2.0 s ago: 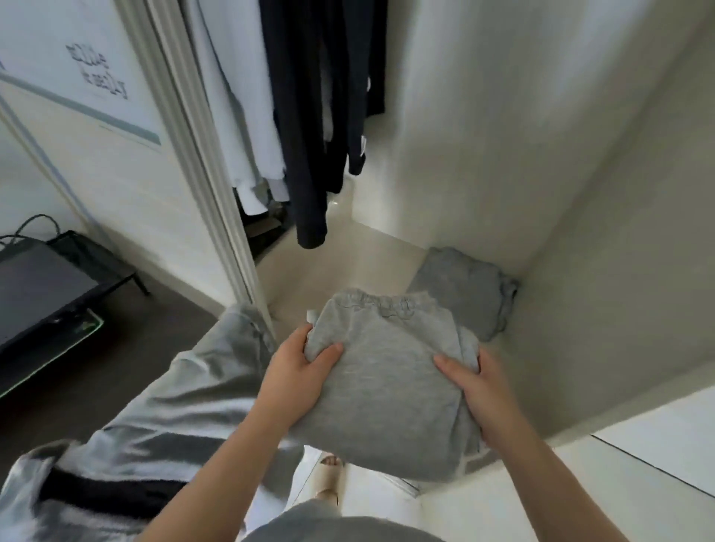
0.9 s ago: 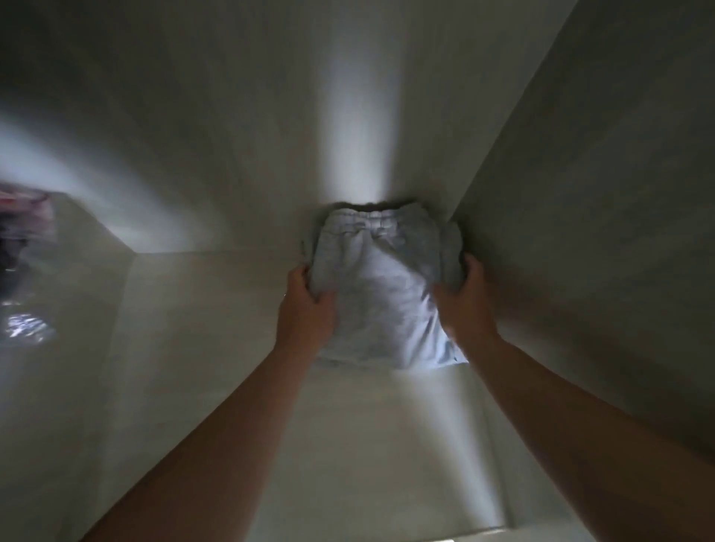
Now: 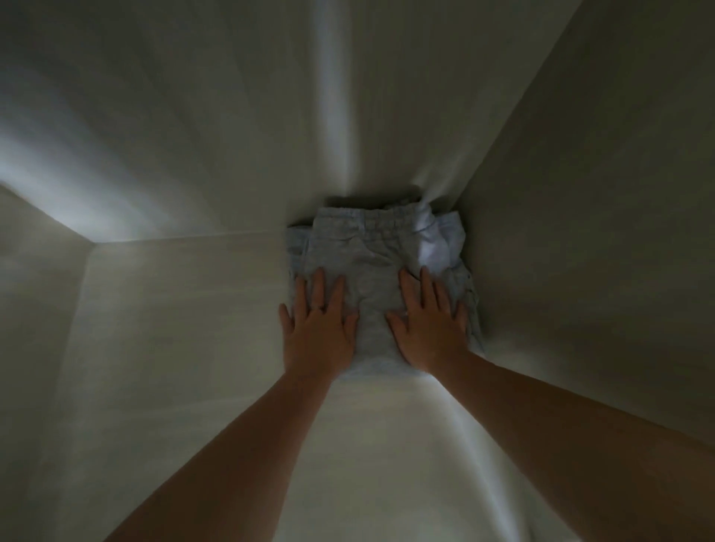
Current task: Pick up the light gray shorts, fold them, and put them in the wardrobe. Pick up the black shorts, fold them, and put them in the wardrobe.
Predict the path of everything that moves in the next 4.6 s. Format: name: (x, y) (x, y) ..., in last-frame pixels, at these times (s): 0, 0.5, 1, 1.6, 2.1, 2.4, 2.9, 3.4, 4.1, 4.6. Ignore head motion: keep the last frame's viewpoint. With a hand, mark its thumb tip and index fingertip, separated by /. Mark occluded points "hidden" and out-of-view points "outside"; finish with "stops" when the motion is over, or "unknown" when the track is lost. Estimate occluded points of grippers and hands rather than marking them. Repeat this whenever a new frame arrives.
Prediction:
light gray shorts: (378, 288) (392, 287) (392, 287) (392, 287) hidden hidden hidden hidden hidden hidden
left hand: (353, 308)/(337, 274) outside/(324, 490) outside unknown
right hand: (388, 309)/(404, 269) (418, 517)/(425, 450) outside unknown

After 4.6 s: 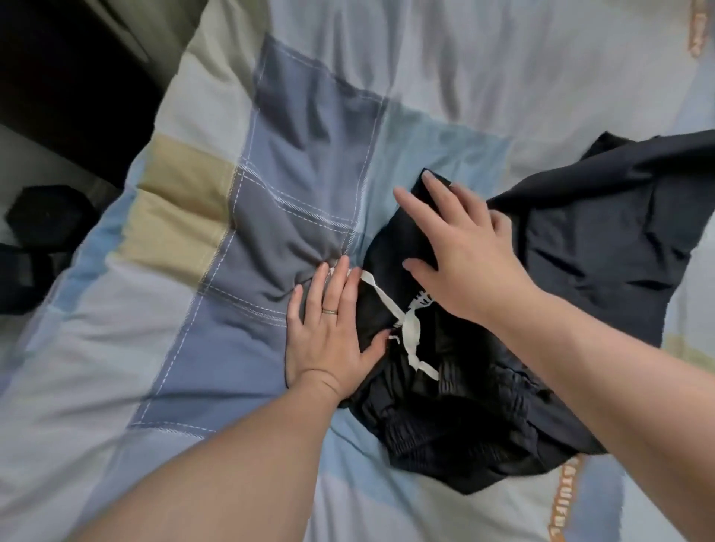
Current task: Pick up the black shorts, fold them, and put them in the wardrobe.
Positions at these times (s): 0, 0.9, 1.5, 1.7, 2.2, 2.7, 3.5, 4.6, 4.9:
black shorts: (525, 324) (559, 350) outside outside hidden hidden hidden hidden hidden
left hand: (379, 328)/(347, 266) (361, 400)/(375, 359) outside outside unknown
right hand: (409, 262)/(402, 189) (511, 452)/(546, 492) outside outside unknown

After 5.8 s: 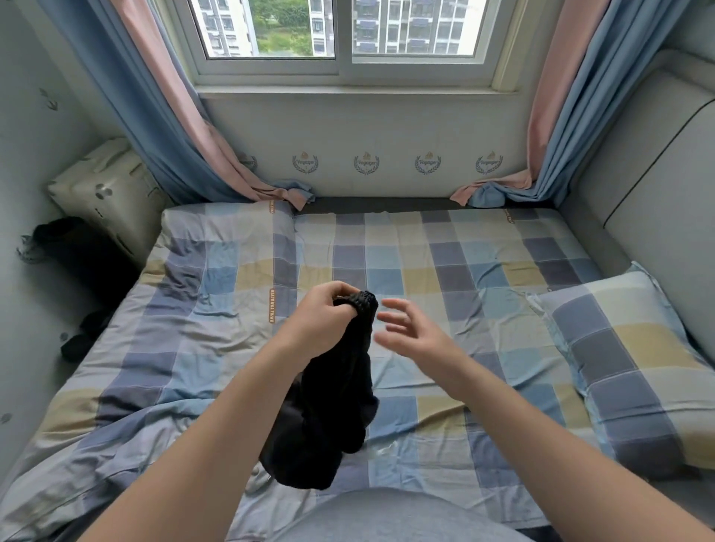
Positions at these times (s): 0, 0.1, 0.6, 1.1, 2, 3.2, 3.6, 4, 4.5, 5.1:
black shorts: (330, 397) (333, 398) (384, 370) (378, 381) (368, 360) (372, 366) (373, 411) (378, 413) (379, 336) (358, 462)
left hand: (353, 307)/(366, 300) (358, 308)/(371, 301) (300, 353)/(319, 340) (286, 361)/(300, 360) (298, 325)/(295, 331) (384, 345)/(372, 320) (356, 366)/(370, 350) (343, 354)/(356, 339) (342, 339)/(358, 323) outside
right hand: (371, 333)/(377, 306) (353, 350)/(354, 319) (444, 309)/(424, 303) (458, 341)/(442, 342) (441, 317)/(439, 318) (400, 334)/(376, 335) (396, 371)/(386, 345) (390, 356)/(389, 347) (391, 337)/(396, 327) outside

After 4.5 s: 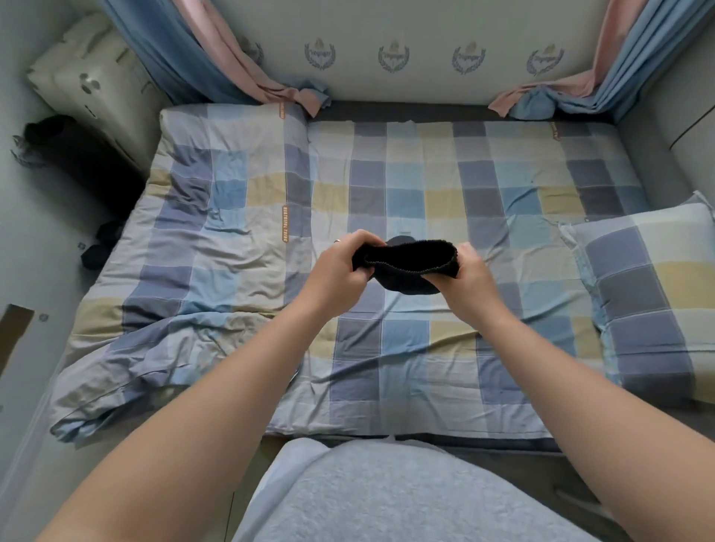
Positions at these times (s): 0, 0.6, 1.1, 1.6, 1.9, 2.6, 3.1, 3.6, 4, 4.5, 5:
black shorts: (406, 266) (370, 380) (370, 388) (372, 386) (370, 387) (334, 445) (377, 494) outside hidden hidden hidden
left hand: (364, 268)/(383, 251) (334, 460)/(350, 455) (350, 403)/(353, 393) (348, 371)/(332, 357) (351, 382)/(325, 372) (313, 412)/(302, 397) (362, 436)/(363, 430) outside unknown
right hand: (419, 267)/(426, 258) (387, 464)/(376, 462) (390, 410)/(397, 418) (400, 372)/(414, 370) (389, 382)/(413, 384) (361, 437)/(368, 447) (418, 529)/(419, 536) outside unknown

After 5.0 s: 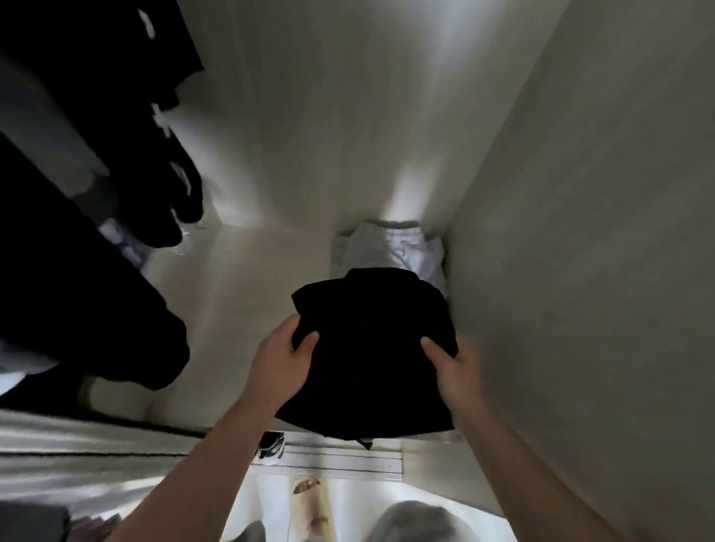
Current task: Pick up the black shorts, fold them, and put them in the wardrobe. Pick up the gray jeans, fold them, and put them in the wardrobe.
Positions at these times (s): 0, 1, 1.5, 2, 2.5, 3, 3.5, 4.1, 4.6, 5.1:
black shorts: (371, 355) (390, 280) (388, 279) (390, 276) (390, 276) (390, 276) (390, 276) (390, 276) (390, 276) hidden
left hand: (312, 335)/(316, 324) (381, 270)/(379, 251) (380, 267)/(379, 248) (358, 346)/(352, 315) (342, 443)/(326, 404) outside outside unknown
right hand: (422, 339)/(417, 340) (399, 274)/(411, 255) (399, 274)/(411, 254) (397, 340)/(409, 316) (396, 449)/(402, 412) outside outside outside unknown

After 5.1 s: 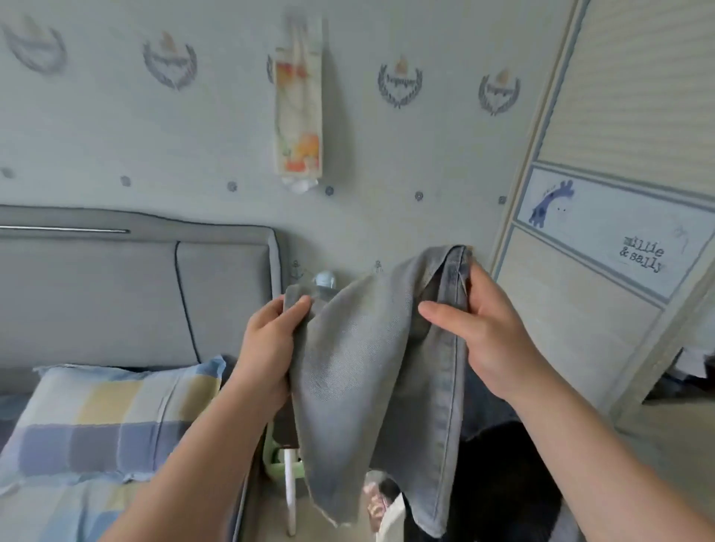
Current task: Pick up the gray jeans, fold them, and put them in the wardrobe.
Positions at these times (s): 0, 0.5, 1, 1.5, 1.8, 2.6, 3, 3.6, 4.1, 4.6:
gray jeans: (380, 374) (175, 162) outside outside outside (90, 494) (57, 505) outside (21, 535) (71, 499)
left hand: (310, 300)/(322, 307) outside unknown
right hand: (420, 303)/(418, 266) outside unknown

